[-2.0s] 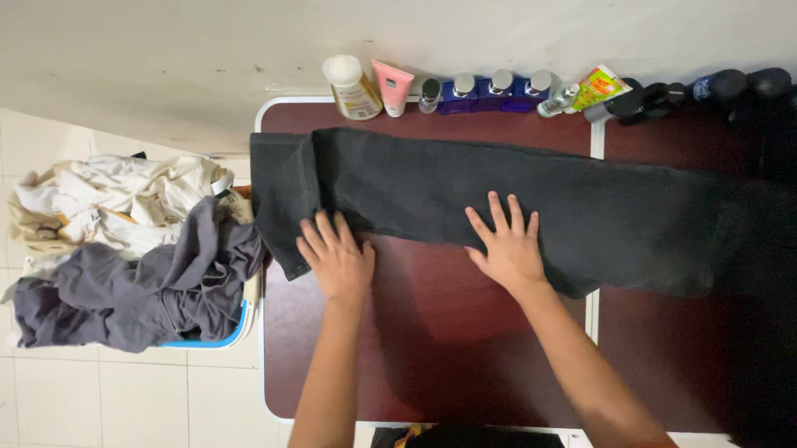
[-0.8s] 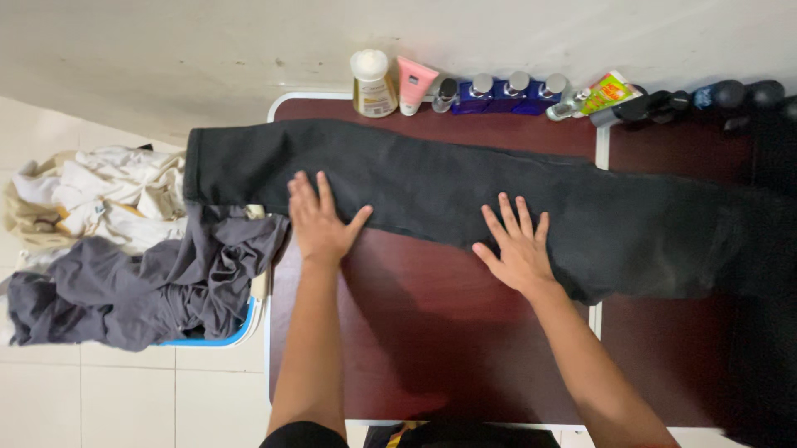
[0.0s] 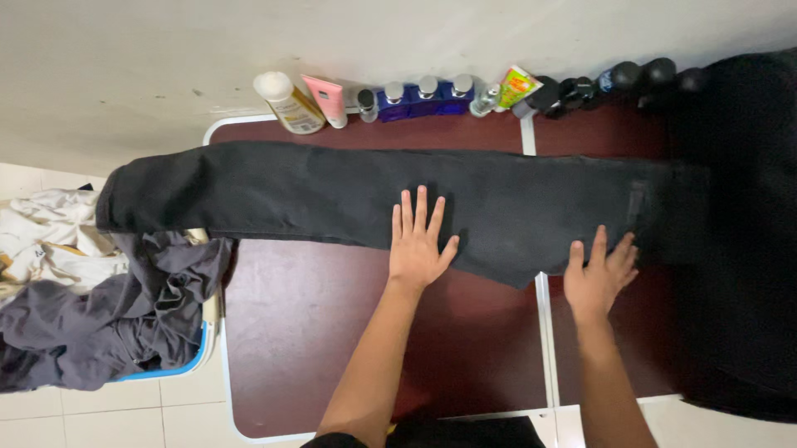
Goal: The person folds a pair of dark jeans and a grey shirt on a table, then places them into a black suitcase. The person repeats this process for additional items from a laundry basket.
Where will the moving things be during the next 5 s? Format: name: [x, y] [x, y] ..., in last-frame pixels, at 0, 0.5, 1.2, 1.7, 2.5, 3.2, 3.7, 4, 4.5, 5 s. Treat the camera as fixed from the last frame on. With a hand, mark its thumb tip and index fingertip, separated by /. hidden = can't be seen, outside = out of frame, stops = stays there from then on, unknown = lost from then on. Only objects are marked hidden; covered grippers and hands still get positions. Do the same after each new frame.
dark jeans: [430, 199] [442, 206] [483, 222] [488, 227] [425, 211] [450, 227] [499, 229] [489, 228] [451, 233] [410, 226]
left hand: [457, 238]/[439, 196] [491, 249]/[464, 209] [546, 280]/[523, 236] [586, 233]/[546, 190] [393, 222]/[376, 189] [441, 244]/[426, 208] [463, 257]/[444, 224] [448, 261]/[436, 229] [365, 249]/[339, 222] [287, 239]/[257, 231]
right hand: [575, 245]/[601, 227] [622, 248]/[658, 249] [670, 242]/[684, 228] [605, 240]/[620, 224] [530, 243]/[536, 237] [569, 250]/[574, 247] [632, 240]/[640, 236] [605, 252]/[622, 244] [515, 250]/[532, 219] [482, 250]/[497, 218]

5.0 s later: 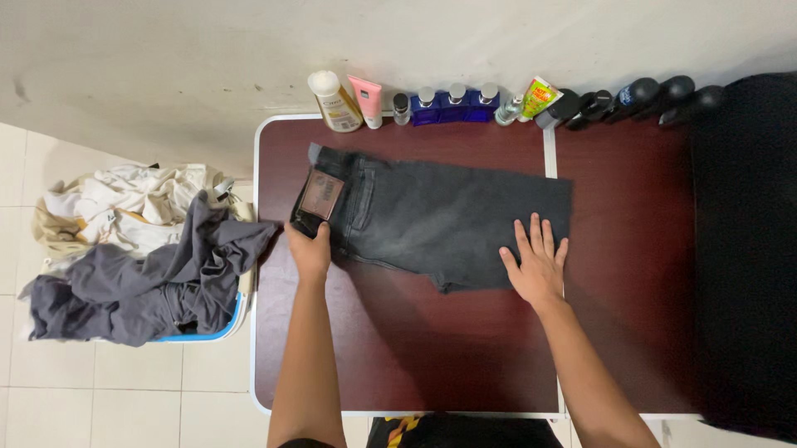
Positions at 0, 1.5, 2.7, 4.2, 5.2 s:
dark jeans: [436, 221] [494, 254] [498, 253] [489, 248] [488, 248]
left hand: [324, 223]/[298, 214] [555, 262]/[543, 217] [497, 238]/[475, 200] [601, 234]/[597, 215] [601, 235]/[590, 232]
right hand: [503, 250]/[518, 222] [566, 247]/[586, 216] [571, 241]/[586, 209] [593, 261]/[606, 228] [594, 252]/[623, 224]

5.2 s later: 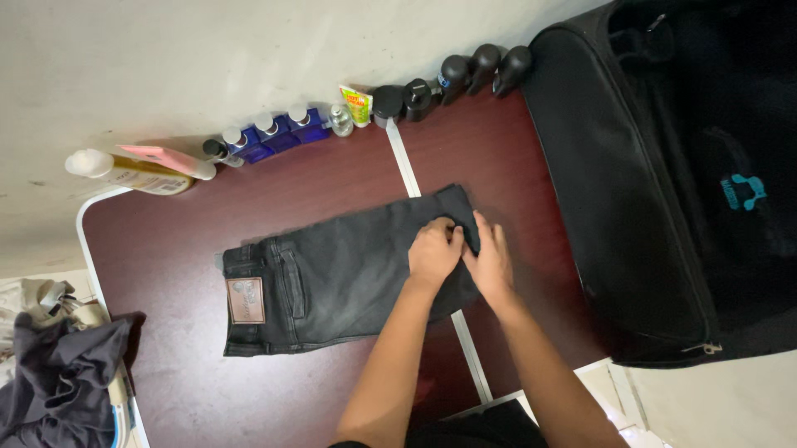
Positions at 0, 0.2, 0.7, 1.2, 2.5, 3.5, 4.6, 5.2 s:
dark jeans: [355, 274] [352, 272] [343, 282] [341, 280] [391, 263] [374, 271] [377, 267] [365, 270]
left hand: [459, 228]/[451, 226] [465, 223]/[449, 223] [446, 231]/[432, 220] [445, 252]/[433, 237] [418, 284]/[395, 239] [456, 244]/[431, 224] [410, 274]/[384, 235] [408, 281]/[378, 239]
right hand: [462, 244]/[478, 209] [461, 247]/[470, 215] [451, 275]/[463, 236] [447, 272]/[454, 241] [482, 242]/[504, 218] [465, 256]/[475, 231] [451, 252]/[462, 242] [420, 261]/[439, 236]

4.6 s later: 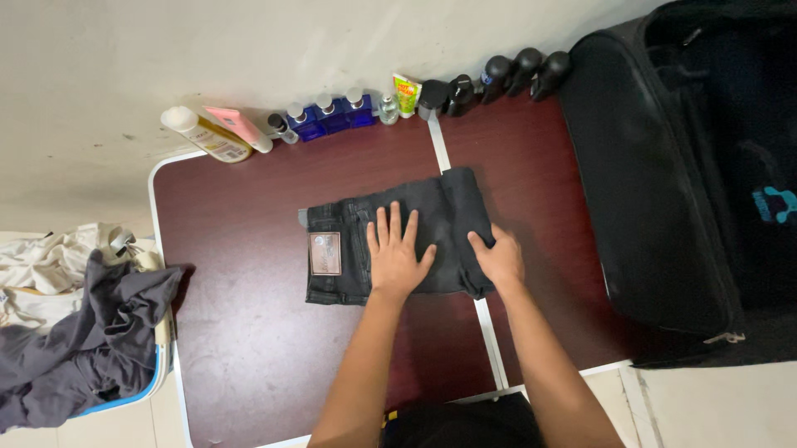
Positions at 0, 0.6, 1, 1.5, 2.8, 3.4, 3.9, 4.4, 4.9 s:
dark jeans: [401, 243] [390, 244] [381, 250] [384, 243] [420, 224] [420, 228] [407, 228] [414, 243] [397, 241]
left hand: [432, 249]/[411, 211] [430, 258]/[405, 217] [442, 229]/[410, 220] [430, 229]/[407, 215] [426, 245]/[376, 200] [420, 248]/[376, 206] [403, 235]/[343, 217] [415, 247]/[349, 221] [401, 235]/[340, 219]
right hand: [471, 234]/[482, 227] [442, 240]/[462, 216] [442, 244]/[444, 223] [431, 239]/[456, 214] [452, 224]/[459, 203] [429, 233]/[465, 197] [410, 240]/[447, 204] [429, 249]/[454, 213] [397, 253]/[432, 211]

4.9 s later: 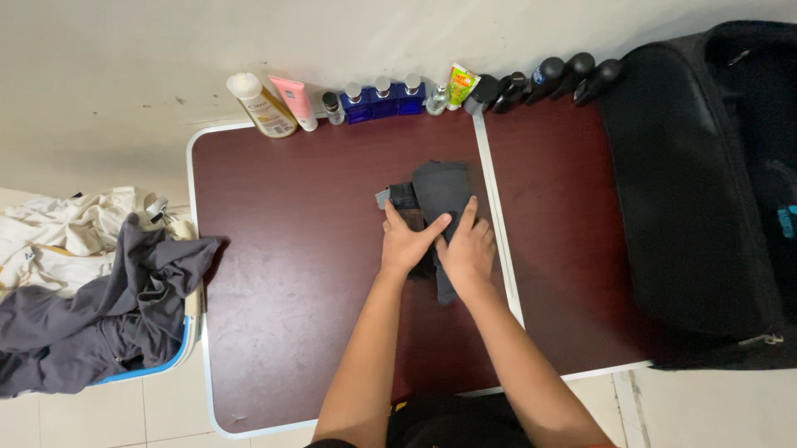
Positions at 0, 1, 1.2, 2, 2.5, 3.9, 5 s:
dark jeans: [438, 227] [412, 218] [391, 212] [394, 225] [428, 255] outside outside
left hand: [447, 220]/[380, 201] [400, 208]/[378, 192] [405, 211]/[372, 207] [396, 216]/[375, 202] [431, 252]/[406, 216] outside outside/[765, 123]
right hand: [436, 239]/[476, 199] [405, 234]/[450, 195] [378, 251]/[414, 194] [395, 243]/[422, 206] [433, 269]/[454, 233] outside outside

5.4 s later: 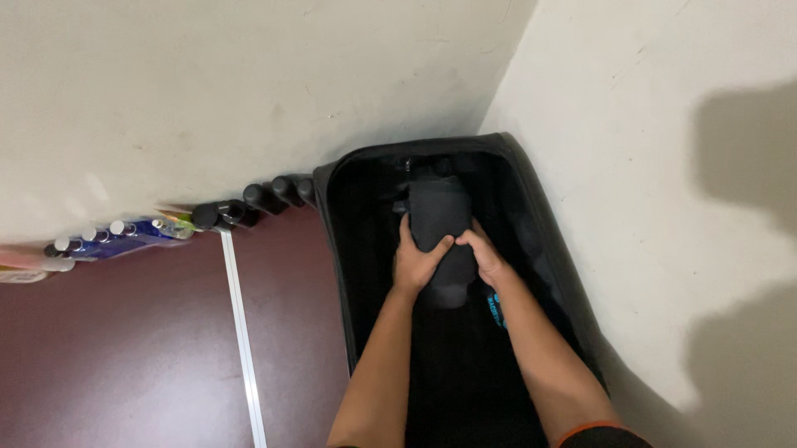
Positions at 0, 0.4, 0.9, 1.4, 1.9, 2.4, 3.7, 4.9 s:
dark jeans: [442, 240] [433, 237] [437, 242] [439, 241] [438, 243] [429, 233] [368, 224] [355, 232]
left hand: [452, 239]/[405, 212] [442, 236]/[397, 218] [446, 232]/[404, 207] [442, 228]/[425, 202] [441, 230]/[425, 205] [435, 235]/[388, 239] [377, 250]/[349, 215] [383, 279]/[363, 234]
right hand: [459, 238]/[453, 212] [450, 231]/[449, 212] [450, 227]/[458, 199] [450, 229]/[460, 199] [447, 232]/[458, 198] [435, 229]/[464, 201] [371, 229]/[392, 188] [381, 269]/[362, 236]

